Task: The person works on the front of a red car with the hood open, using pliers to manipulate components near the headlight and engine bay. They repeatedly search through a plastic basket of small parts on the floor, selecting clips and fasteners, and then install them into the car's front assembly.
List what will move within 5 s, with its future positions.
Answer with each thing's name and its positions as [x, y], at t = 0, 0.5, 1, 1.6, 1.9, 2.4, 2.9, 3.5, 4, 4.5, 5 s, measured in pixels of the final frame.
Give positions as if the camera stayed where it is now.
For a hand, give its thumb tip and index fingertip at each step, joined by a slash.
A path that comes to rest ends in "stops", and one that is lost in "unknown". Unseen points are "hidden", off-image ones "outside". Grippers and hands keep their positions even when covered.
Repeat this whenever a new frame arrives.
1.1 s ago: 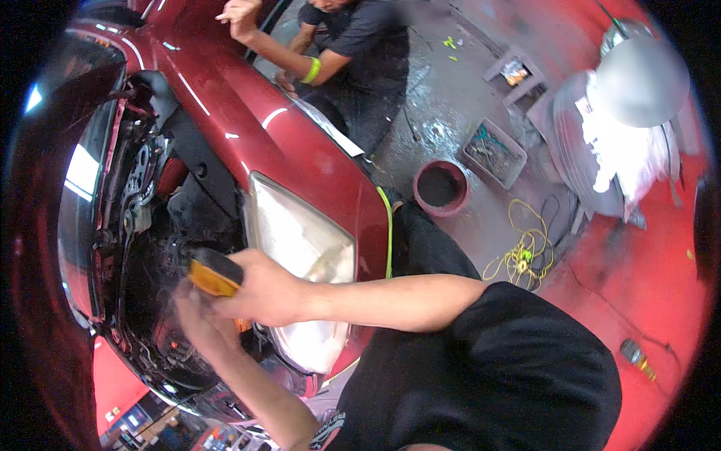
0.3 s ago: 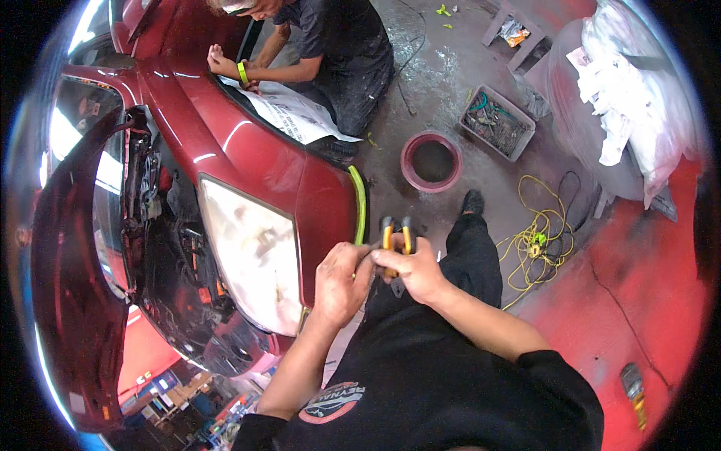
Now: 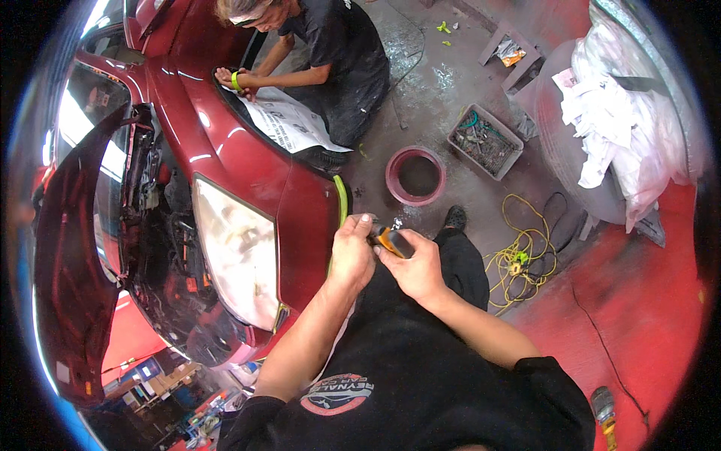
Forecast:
yellow-handled pliers: [390, 241] [406, 237] [349, 248] [370, 239] [376, 240] [530, 260] [540, 292] [505, 271] [299, 215] [181, 201] [171, 197]
small black fastener clip: hidden hidden hidden hidden hidden hidden hidden hidden [235, 258] [194, 241] [191, 246]
left hand: [364, 216]/[372, 218] [377, 221]/[379, 221] [321, 251]/[324, 249] [352, 260]/[348, 251] [361, 259]/[355, 255] [364, 321]/[367, 321] [366, 340]/[367, 338] [339, 327]/[342, 325] [234, 258]/[229, 253] [195, 243]/[191, 238] [193, 248]/[188, 243]
right hand: [382, 250]/[388, 238] [393, 239]/[400, 230] [329, 240]/[338, 239] [350, 246]/[362, 243] [356, 254]/[370, 249] [515, 266]/[517, 265] [526, 300]/[519, 295] [493, 283]/[493, 271] [275, 216]/[282, 202] [173, 200]/[187, 198] [177, 208]/[174, 182]

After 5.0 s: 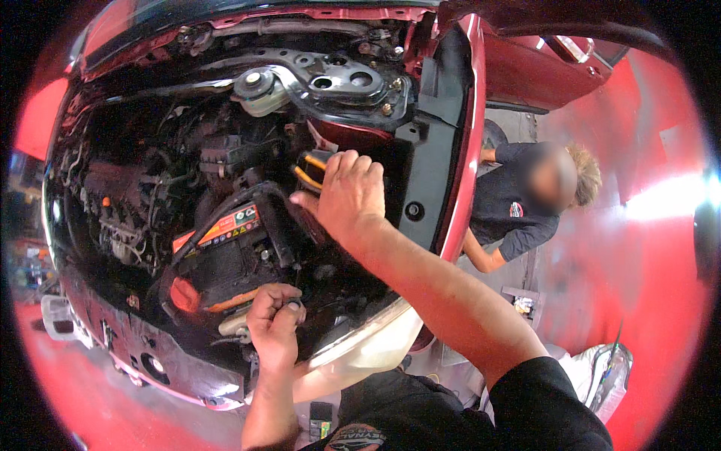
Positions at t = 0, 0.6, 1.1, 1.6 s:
yellow-handled pliers: [324, 176] [351, 197] stops
small black fastener clip: [296, 304] [310, 247] [395, 127] [416, 135]
left hand: [294, 307]/[295, 295] [302, 248]/[308, 237] [391, 131]/[394, 131] [414, 131]/[412, 133]
right hand: [302, 193]/[346, 161] [426, 63]/[427, 60] [411, 86]/[408, 82] [409, 83]/[412, 81]

